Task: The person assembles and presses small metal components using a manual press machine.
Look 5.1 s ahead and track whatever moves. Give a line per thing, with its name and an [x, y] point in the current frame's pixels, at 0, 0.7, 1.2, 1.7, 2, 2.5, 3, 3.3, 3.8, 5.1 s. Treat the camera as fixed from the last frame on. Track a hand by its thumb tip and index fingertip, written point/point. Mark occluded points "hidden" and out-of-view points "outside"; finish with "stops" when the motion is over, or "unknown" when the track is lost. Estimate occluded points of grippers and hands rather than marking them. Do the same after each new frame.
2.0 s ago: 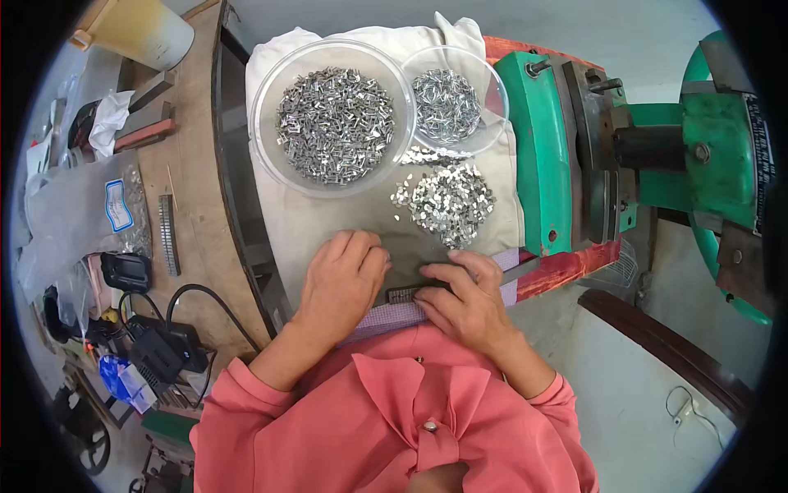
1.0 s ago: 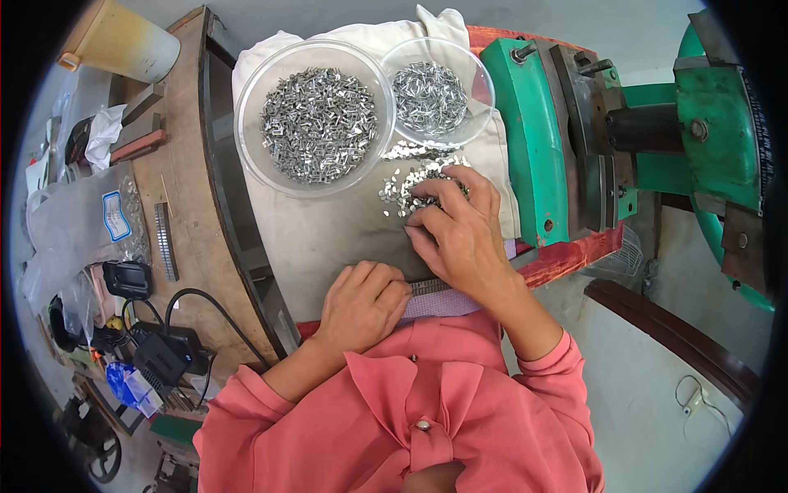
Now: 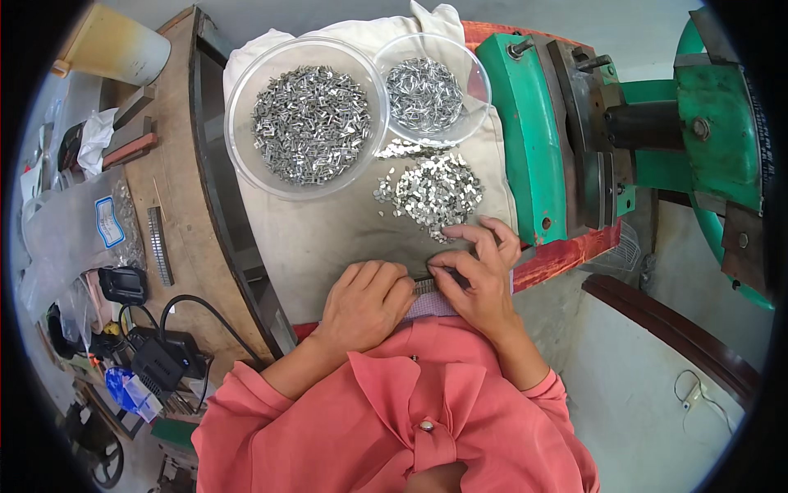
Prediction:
metal link watch band: [421, 286] [410, 289] [419, 287] [410, 291] [407, 290] [412, 289] [423, 286] [420, 286] [411, 289] [437, 276]
left hand: [407, 300]/[404, 288] [392, 300]/[389, 291] [400, 299]/[400, 289] [391, 305]/[391, 288] [392, 302]/[393, 289] [391, 305]/[390, 287] [401, 300]/[406, 285] [403, 297]/[404, 294] [396, 302]/[393, 289] [417, 301]/[420, 288]
right hand: [435, 273]/[437, 267] [424, 298]/[425, 294] [401, 223]/[396, 214] [423, 263]/[426, 257] [423, 296]/[426, 290] [428, 244]/[428, 234] [438, 251]/[437, 244] [438, 251]/[440, 244] [434, 277]/[438, 274] [450, 283]/[453, 280]

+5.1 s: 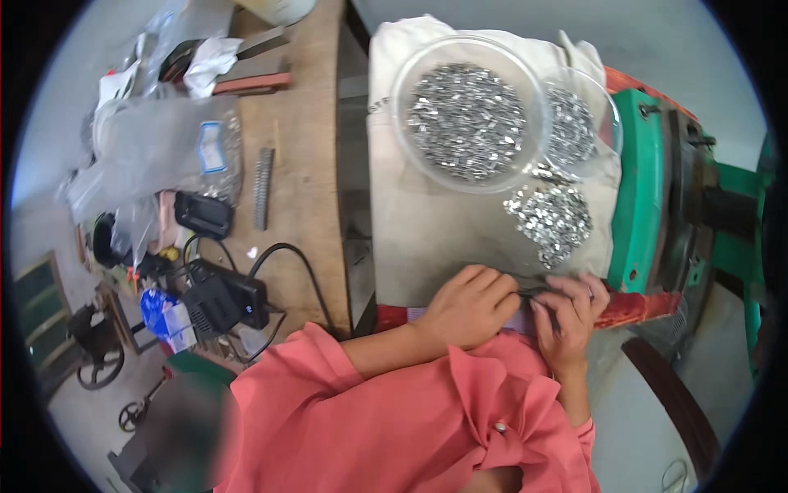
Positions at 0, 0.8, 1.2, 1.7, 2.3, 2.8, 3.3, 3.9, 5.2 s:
metal link watch band: [526, 293] [531, 293] [508, 300] [500, 299] [504, 301] [517, 300] [516, 299] [515, 302] [507, 300]
left hand: [502, 312]/[508, 301] [507, 308]/[510, 297] [492, 315]/[501, 294] [480, 289]/[486, 275] [480, 306]/[487, 296] [504, 309]/[512, 302] [504, 309]/[508, 302] [500, 312]/[509, 298] [488, 313]/[496, 300]
right hand: [533, 304]/[539, 301] [532, 305]/[533, 303] [536, 293]/[540, 279] [544, 267]/[546, 257] [527, 262]/[529, 261] [535, 304]/[542, 299] [526, 312]/[527, 305] [532, 259]/[534, 252] [524, 312]/[525, 308]

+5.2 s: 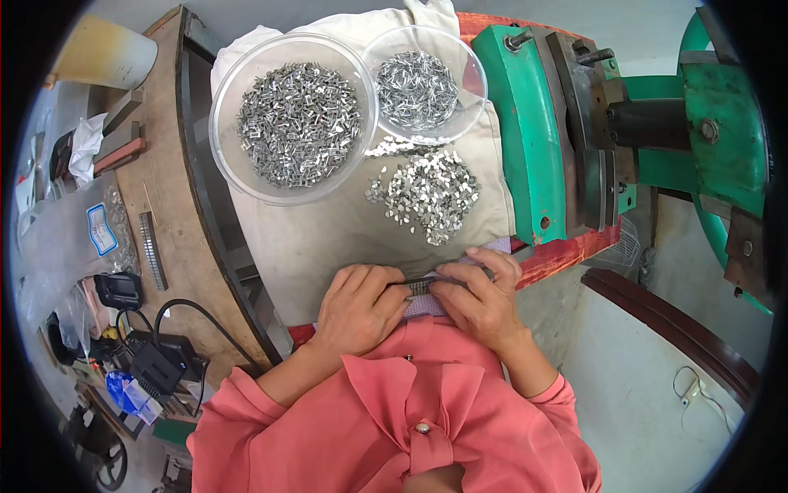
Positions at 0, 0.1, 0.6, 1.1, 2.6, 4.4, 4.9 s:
metal link watch band: [416, 287] [412, 289] [405, 289] [391, 291] [377, 294] [388, 275] [390, 274]
left hand: [400, 306]/[402, 291] [394, 305]/[394, 290] [379, 305]/[382, 293] [376, 305]/[380, 292] [356, 312]/[360, 298] [349, 294]/[346, 272] [350, 293]/[347, 273]
right hand: [440, 294]/[438, 290] [442, 295]/[438, 292] [439, 296]/[436, 291] [408, 299]/[402, 292] [401, 300]/[397, 297] [433, 283]/[436, 268] [436, 286]/[438, 277]

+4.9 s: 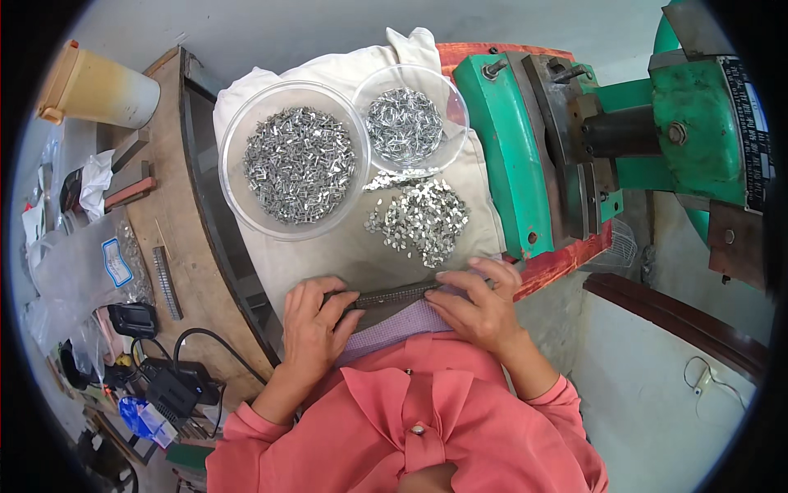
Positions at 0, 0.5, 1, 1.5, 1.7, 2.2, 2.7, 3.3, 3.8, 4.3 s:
left hand: [355, 315]/[351, 297] [358, 316]/[356, 298] [358, 314]/[353, 296] [359, 325]/[379, 297] [359, 325]/[381, 298] [377, 304]/[376, 298] [378, 296]/[374, 278] [382, 177]/[381, 148] [419, 132]/[409, 119] [405, 130]/[393, 128]
right hand: [435, 304]/[436, 296] [417, 271]/[419, 264] [422, 269]/[423, 262] [438, 296]/[434, 287] [437, 296]/[434, 288] [402, 150]/[396, 133] [374, 133]/[375, 123] [407, 122]/[404, 120] [422, 114]/[413, 119] [420, 117]/[403, 118]

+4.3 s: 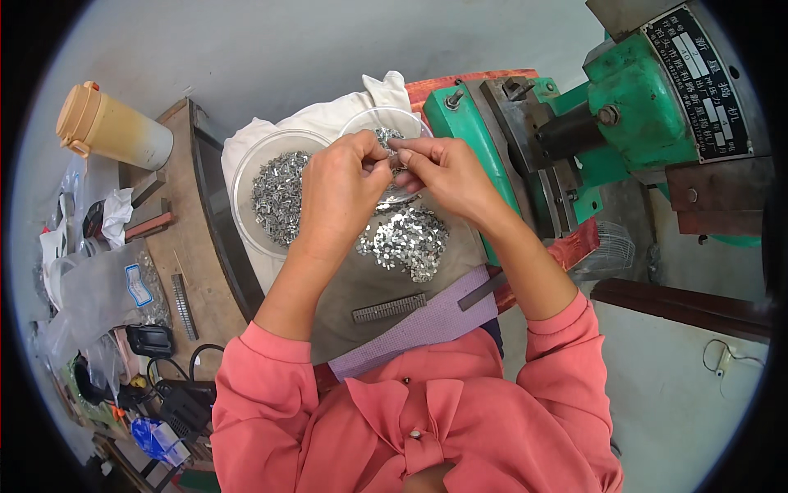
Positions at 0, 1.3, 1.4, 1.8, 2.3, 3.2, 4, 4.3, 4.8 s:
metal link watch band: [389, 308] [389, 308] [389, 308] [389, 308] [413, 302] [413, 305] [378, 317] [361, 320] [356, 321]
pinch of thin metal pins: [394, 155] [389, 151] [390, 151] [383, 160] [396, 183] hidden hidden hidden hidden
left hand: [381, 164]/[371, 163] [379, 161]/[372, 166] [382, 163]/[380, 163] [371, 186]/[370, 178] [402, 309]/[400, 301] [410, 316]/[409, 305] [362, 333]/[355, 311] [351, 337]/[342, 319] [352, 336]/[347, 322]
right hand: [394, 151]/[382, 154] [391, 151]/[382, 150] [392, 150]/[384, 153] [382, 155]/[381, 158] [395, 181]/[393, 181] [387, 274]/[386, 267] [388, 291]/[383, 285] [360, 312]/[359, 306] [358, 317]/[357, 309]

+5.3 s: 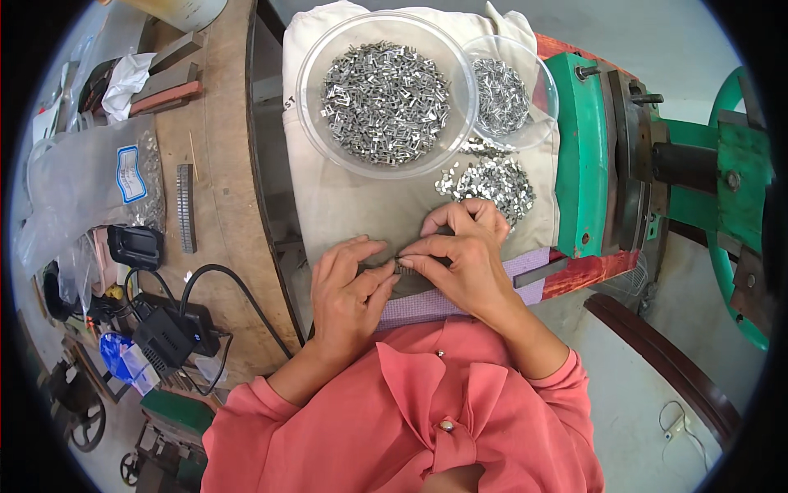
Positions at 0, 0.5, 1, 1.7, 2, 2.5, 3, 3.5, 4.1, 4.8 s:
metal link watch band: [401, 267] [402, 268] [409, 268] [415, 268] [419, 267] [418, 268] [427, 266] [435, 267] [426, 287] [430, 286]
left hand: [390, 281]/[388, 267] [388, 281]/[387, 268] [388, 283]/[386, 268] [386, 282]/[384, 268] [385, 282]/[385, 269] [384, 282]/[385, 268] [384, 281]/[381, 264] [386, 284]/[384, 267] [381, 299]/[381, 283] [386, 301]/[381, 281]
right hand: [407, 265]/[408, 252] [408, 264]/[412, 252] [414, 266]/[423, 255] [428, 264]/[437, 253] [433, 266]/[442, 254] [436, 266]/[443, 252] [456, 265]/[462, 255] [481, 279]/[484, 259] [447, 282]/[448, 271] [456, 222]/[462, 220]

